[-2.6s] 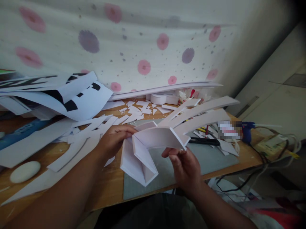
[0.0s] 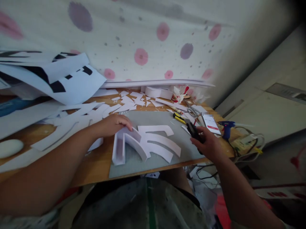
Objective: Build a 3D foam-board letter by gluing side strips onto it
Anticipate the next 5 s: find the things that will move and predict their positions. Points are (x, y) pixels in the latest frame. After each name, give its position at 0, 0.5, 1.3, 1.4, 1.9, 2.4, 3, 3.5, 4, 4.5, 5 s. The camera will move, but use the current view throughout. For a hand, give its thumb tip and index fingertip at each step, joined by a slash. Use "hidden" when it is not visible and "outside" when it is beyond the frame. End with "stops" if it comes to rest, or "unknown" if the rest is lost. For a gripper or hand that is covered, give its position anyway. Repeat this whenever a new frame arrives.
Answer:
black utility knife: (195, 132) (173, 154) (166, 147) (166, 147) (165, 146) (165, 146) (164, 148) (163, 150) (162, 151) stops
left hand: (130, 126)/(131, 132) (144, 139)/(146, 142) (145, 144)/(144, 149) stops
right hand: (191, 138)/(193, 129) (175, 158)/(167, 149) (164, 150)/(169, 148) (163, 150)/(168, 148) (163, 150)/(169, 147) (163, 150)/(170, 149) (163, 153)/(169, 150) (161, 154)/(168, 152) stops

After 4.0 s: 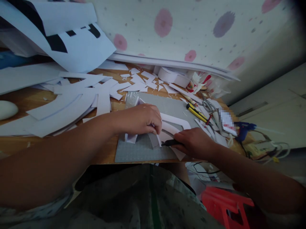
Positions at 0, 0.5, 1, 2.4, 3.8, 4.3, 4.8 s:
black utility knife: (176, 142) (175, 143) (174, 143) (174, 186) (178, 143) (176, 143) (174, 144)
thin white foam-board offcut: hidden hidden (163, 150) (144, 152) stops
right hand: (172, 145)/(178, 144) (172, 145)/(178, 144) (172, 146)/(178, 144) (174, 197)/(166, 181) (175, 147)/(180, 147) (173, 146)/(179, 147) (172, 147)/(177, 146)

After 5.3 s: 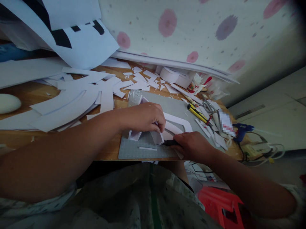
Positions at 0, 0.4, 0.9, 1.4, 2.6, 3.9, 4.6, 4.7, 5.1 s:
black utility knife: (174, 142) (174, 142) (173, 147) (176, 153) (175, 144) (176, 144) (178, 143) (178, 143) (175, 143)
thin white foam-board offcut: (148, 148) (148, 148) (148, 148) (154, 162) (156, 159) stops
right hand: (173, 146)/(178, 145) (172, 146)/(178, 145) (174, 149)/(178, 147) (177, 158)/(174, 142) (174, 147)/(176, 143) (175, 147)/(177, 143) (178, 147)/(179, 141) (178, 147)/(179, 141) (175, 147)/(177, 142)

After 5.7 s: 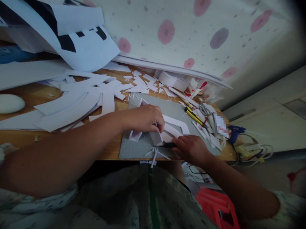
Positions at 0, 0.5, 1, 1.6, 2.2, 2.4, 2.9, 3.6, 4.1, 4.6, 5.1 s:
black utility knife: (171, 145) (172, 147) (172, 146) (173, 145) (174, 144) (174, 144) (177, 142) (175, 144) (180, 139) (175, 143) (168, 162)
right hand: (173, 148)/(173, 143) (174, 150)/(172, 142) (174, 148)/(173, 141) (175, 147)/(174, 141) (176, 145)/(174, 140) (177, 143)/(175, 139) (177, 142)/(176, 137) (175, 147)/(174, 140) (181, 141)/(181, 133) (176, 145)/(174, 138) (169, 170)/(165, 156)

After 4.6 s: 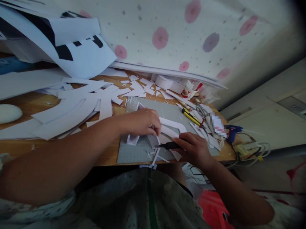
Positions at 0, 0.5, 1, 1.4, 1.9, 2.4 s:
black utility knife: (174, 145) (167, 165) (175, 190) (173, 190) (193, 191) (195, 185)
left hand: (156, 133)/(157, 137) (158, 132)/(162, 134) (156, 124)/(159, 125) (146, 167)/(153, 153) (150, 164)/(152, 153) (149, 163)/(156, 156)
right hand: (174, 147)/(172, 141) (168, 173)/(163, 159) (176, 210)/(167, 183) (173, 207)/(161, 183) (193, 203)/(182, 184) (193, 194)/(185, 178)

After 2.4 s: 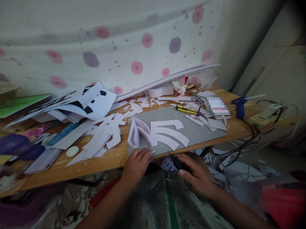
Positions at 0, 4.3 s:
black utility knife: (181, 165) (195, 130)
right hand: (179, 171)/(173, 161) (167, 176)/(159, 157)

